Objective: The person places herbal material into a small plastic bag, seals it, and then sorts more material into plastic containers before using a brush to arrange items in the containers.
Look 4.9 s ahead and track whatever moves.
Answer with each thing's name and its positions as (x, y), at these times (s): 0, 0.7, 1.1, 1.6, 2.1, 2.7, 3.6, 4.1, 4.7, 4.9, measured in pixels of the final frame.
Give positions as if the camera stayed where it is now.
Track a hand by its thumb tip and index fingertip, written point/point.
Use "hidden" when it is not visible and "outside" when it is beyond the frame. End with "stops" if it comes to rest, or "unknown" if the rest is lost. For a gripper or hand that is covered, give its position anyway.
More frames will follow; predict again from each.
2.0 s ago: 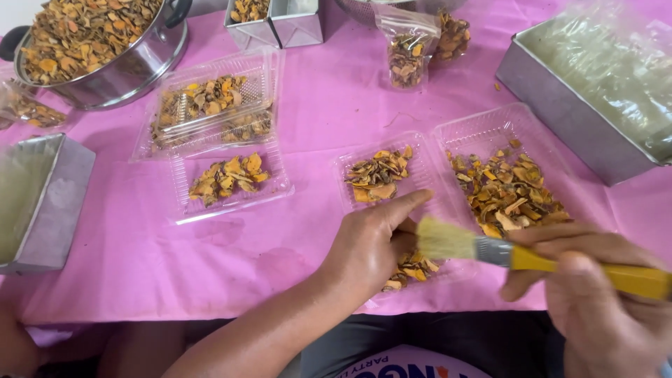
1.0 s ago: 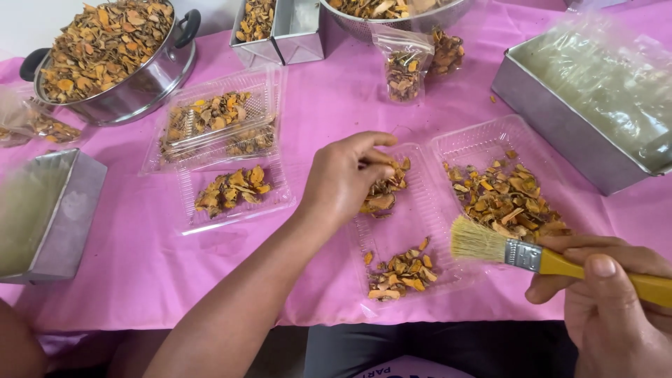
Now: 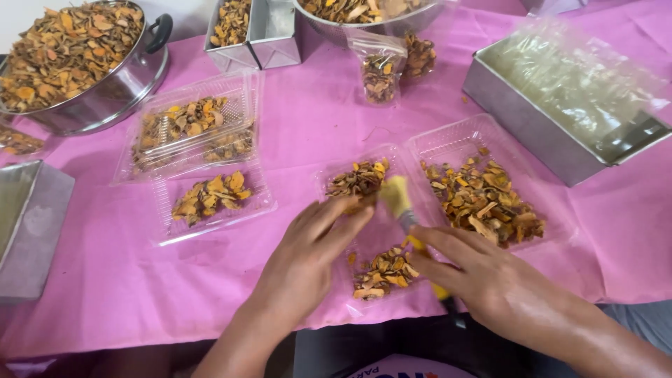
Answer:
yellow-handled paintbrush: (422, 250) (399, 237) (399, 237) (399, 237) (399, 239) (427, 210) (467, 227) (502, 238) (456, 215) (482, 211)
left hand: (323, 241)/(369, 213) (335, 278)/(355, 252) (348, 278)/(346, 247) (331, 269)/(340, 244) (333, 257)/(343, 243) (335, 256)/(358, 248) (362, 275)/(368, 281) (370, 242)/(390, 238) (366, 210)/(366, 184) (367, 205)/(366, 182)

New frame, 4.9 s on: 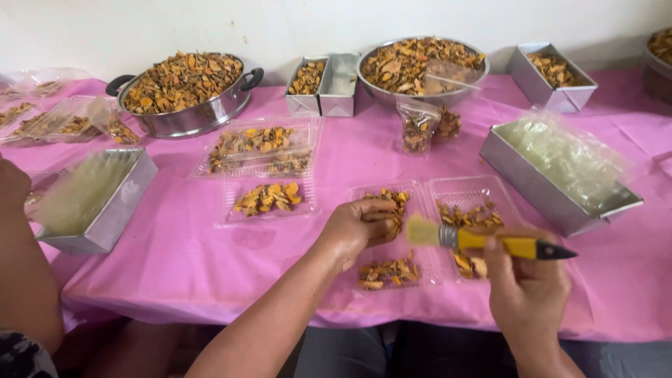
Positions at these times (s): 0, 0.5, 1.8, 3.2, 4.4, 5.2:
yellow-handled paintbrush: (488, 242) (470, 231) (476, 230) (474, 213) (449, 233) (449, 233)
left hand: (395, 224)/(396, 208) (397, 225)/(399, 208) (385, 218)/(388, 201) (395, 211)/(415, 193) (402, 111)/(452, 89) (545, 140)/(563, 129)
right hand: (490, 244)/(492, 240) (482, 229)/(485, 227) (478, 228)/(483, 227) (477, 228)/(474, 215) (296, 339)/(253, 344) unknown

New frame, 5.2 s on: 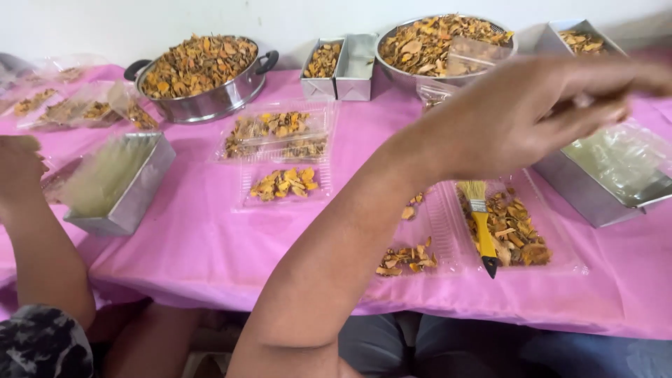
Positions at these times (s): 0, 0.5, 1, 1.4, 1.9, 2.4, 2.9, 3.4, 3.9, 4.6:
yellow-handled paintbrush: (481, 224) (481, 224) (481, 224) (479, 223) (506, 183) (496, 158) (522, 164) (542, 185) (543, 171) (531, 189)
brownish dried herb slice: hidden hidden hidden hidden hidden hidden hidden (415, 237) (408, 219) hidden
left hand: (624, 115)/(648, 102) (431, 213)/(442, 226) (401, 260)/(424, 269) (394, 257)/(424, 265) (380, 257)/(393, 260) (403, 253)/(431, 258) (410, 240)/(419, 246) (414, 233)/(419, 210) (404, 213)/(401, 199) (399, 213)/(392, 202)

